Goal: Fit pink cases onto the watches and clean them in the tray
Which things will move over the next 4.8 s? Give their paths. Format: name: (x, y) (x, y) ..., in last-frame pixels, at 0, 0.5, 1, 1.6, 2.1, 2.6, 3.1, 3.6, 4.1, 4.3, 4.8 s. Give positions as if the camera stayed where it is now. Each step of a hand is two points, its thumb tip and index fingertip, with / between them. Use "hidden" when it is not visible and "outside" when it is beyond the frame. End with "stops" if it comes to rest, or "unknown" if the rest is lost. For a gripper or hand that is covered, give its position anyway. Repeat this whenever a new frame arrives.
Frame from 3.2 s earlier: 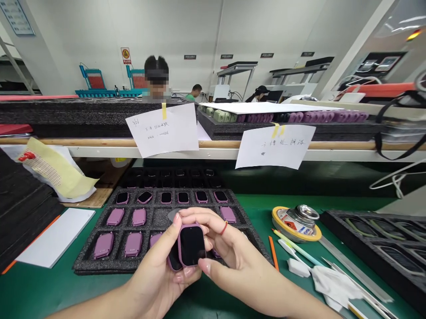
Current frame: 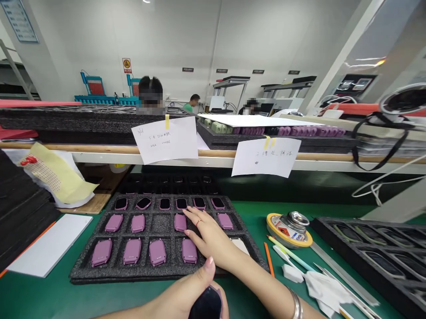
pink smartwatch: (206, 305) (189, 245) (192, 246) (189, 252) (191, 253) (197, 263) (190, 253) (167, 225) (155, 211) (160, 222) (162, 223)
bunch of four pink smartwatches: (190, 203) (190, 203) (190, 203) (190, 203) (190, 203) (190, 203) (190, 203) (190, 203) (190, 203) (190, 203) (180, 203)
clear screen film: hidden (190, 245) (205, 233) (184, 222) (191, 257) hidden hidden hidden hidden hidden hidden
left hand: (219, 249)/outside (187, 212)/(198, 239) (187, 212)/(204, 238) (182, 215)/(204, 243) (186, 217)/(204, 242) (188, 225)/(204, 250) (184, 211)/(201, 243) (171, 202)/(169, 206) (162, 213)/(161, 200) (161, 226)/(172, 207) (166, 223)/(174, 213)
right hand: (187, 228)/(181, 212) (192, 266)/(202, 256) (217, 228)/(214, 234) (186, 276)/(189, 223) (221, 285)/(197, 274) (185, 282)/(187, 233) (186, 287)/(186, 221) (167, 251)/(161, 214) (176, 231)/(172, 211) (175, 227)/(173, 214) (175, 205)/(174, 199)

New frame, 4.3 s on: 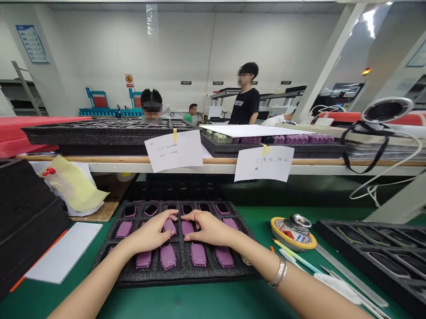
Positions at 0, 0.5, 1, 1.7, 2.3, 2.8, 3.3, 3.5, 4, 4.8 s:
bunch of four pink smartwatches: (196, 208) (187, 208) (173, 205) (203, 205) (221, 203) (207, 212) (210, 257) (212, 263) (212, 267) (213, 273)
left hand: (171, 231)/(180, 212) (175, 227)/(182, 218) (178, 223)/(179, 222) (174, 224)/(176, 225) (174, 222)/(177, 225) (178, 214)/(182, 213) (195, 233)/(212, 245) (195, 234)/(215, 248) (226, 289)/(215, 249) (240, 314)/(216, 246)
right hand: (183, 231)/(181, 219) (182, 211)/(181, 205) (171, 209)/(170, 202) (201, 208)/(199, 202) (219, 205)/(217, 200) (201, 221)/(199, 201) (194, 280)/(200, 217) (198, 280)/(205, 216) (198, 290)/(206, 216) (199, 301)/(209, 218)

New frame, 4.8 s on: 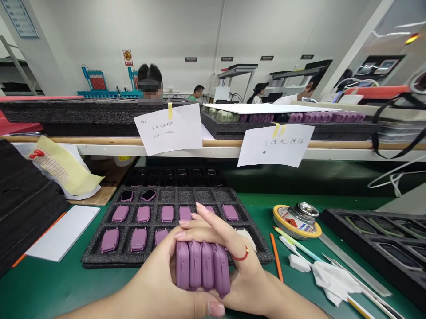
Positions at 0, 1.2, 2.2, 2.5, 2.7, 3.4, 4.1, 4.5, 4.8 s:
bunch of four pink smartwatches: (202, 267) (203, 260) (199, 255) (198, 254) (198, 254) (188, 252) (191, 266) (199, 262) (201, 260)
left hand: (230, 310)/(210, 235) (226, 308)/(209, 228) (221, 298)/(202, 231) (219, 295)/(201, 231) (218, 296)/(201, 232) (220, 279)/(204, 226) (208, 278)/(209, 246) (211, 290)/(205, 226) (226, 298)/(210, 235)
right hand: (186, 293)/(200, 207) (184, 283)/(197, 206) (185, 277)/(195, 199) (183, 276)/(194, 200) (183, 274)/(192, 202) (179, 274)/(192, 202) (210, 230)/(186, 202) (177, 300)/(189, 200) (182, 279)/(205, 197)

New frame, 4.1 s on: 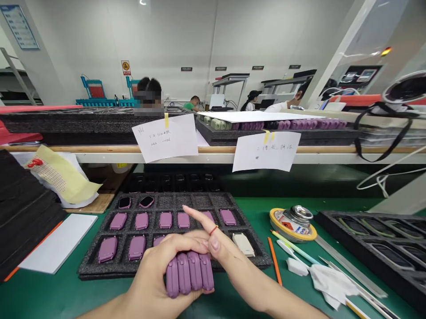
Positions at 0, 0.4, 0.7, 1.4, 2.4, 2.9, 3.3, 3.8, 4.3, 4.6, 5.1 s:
bunch of four pink smartwatches: (190, 273) (197, 269) (200, 266) (201, 264) (197, 268) (198, 267) (188, 263) (186, 250) (188, 256) stops
small folded white wipe: (298, 268) (298, 268) (298, 268) (298, 268) (298, 268) (298, 268) (304, 245) (310, 223) (270, 214) (205, 261) (202, 263)
left hand: (207, 285)/(207, 252) (211, 298)/(202, 232) (224, 304)/(209, 241) (209, 307)/(210, 237) (219, 294)/(201, 239) (218, 285)/(194, 232) (213, 277)/(187, 227) (202, 262)/(189, 239) (203, 271)/(192, 246) (201, 269)/(192, 245) (201, 267)/(192, 246)
right hand: (207, 235)/(184, 208) (177, 309)/(187, 207) (181, 286)/(202, 203) (183, 288)/(203, 202) (182, 295)/(194, 208) (191, 292)/(198, 218) (252, 274)/(239, 234) (303, 223)/(306, 222) (266, 215)/(270, 219) (204, 261)/(205, 265) (201, 261)/(201, 268)

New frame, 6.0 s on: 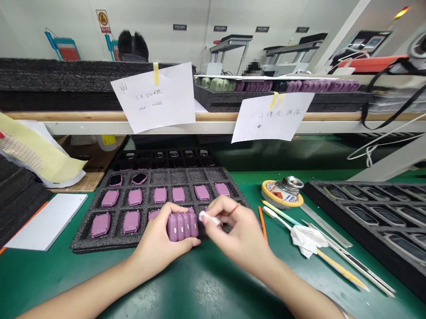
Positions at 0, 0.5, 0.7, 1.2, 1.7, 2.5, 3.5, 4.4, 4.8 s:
bunch of four pink smartwatches: (182, 225) (182, 226) (181, 226) (179, 227) (179, 221) (180, 223) (179, 221) (188, 248) (199, 262)
small folded white wipe: (208, 218) (216, 216) (190, 236) (188, 224) (282, 238) (294, 248) stops
white cleaning cloth: (308, 239) (308, 239) (308, 239) (308, 239) (275, 233) (207, 219) (198, 203) hidden hidden
left hand: (196, 237)/(186, 216) (195, 239)/(186, 217) (192, 236)/(187, 215) (195, 237)/(188, 217) (193, 229)/(183, 210) (193, 238)/(187, 215) (193, 232)/(184, 210) (211, 273)/(177, 189) (192, 270)/(189, 196)
right hand: (205, 216)/(210, 224) (210, 215)/(212, 219) (196, 229)/(187, 235) (197, 221)/(188, 226) (284, 231)/(280, 234) (216, 225)/(212, 228) (195, 200)/(194, 204) (175, 274)/(171, 216) (177, 280)/(193, 204)

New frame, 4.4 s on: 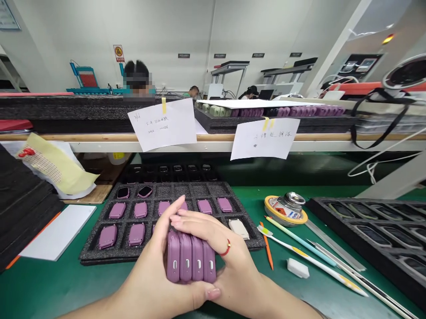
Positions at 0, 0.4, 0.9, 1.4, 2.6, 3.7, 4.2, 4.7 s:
bunch of four pink smartwatches: (191, 258) (200, 269) (220, 256) (211, 255) (199, 249) (207, 252) (213, 246) (195, 241)
left hand: (212, 284)/(181, 202) (194, 275)/(192, 209) (209, 247)/(202, 201) (219, 252)/(198, 199) (219, 267)/(208, 215) (218, 268)/(217, 219) (238, 282)/(224, 235) (216, 239)/(216, 224)
right hand: (179, 280)/(176, 226) (181, 287)/(194, 215) (196, 272)/(220, 200) (197, 266)/(208, 202) unknown

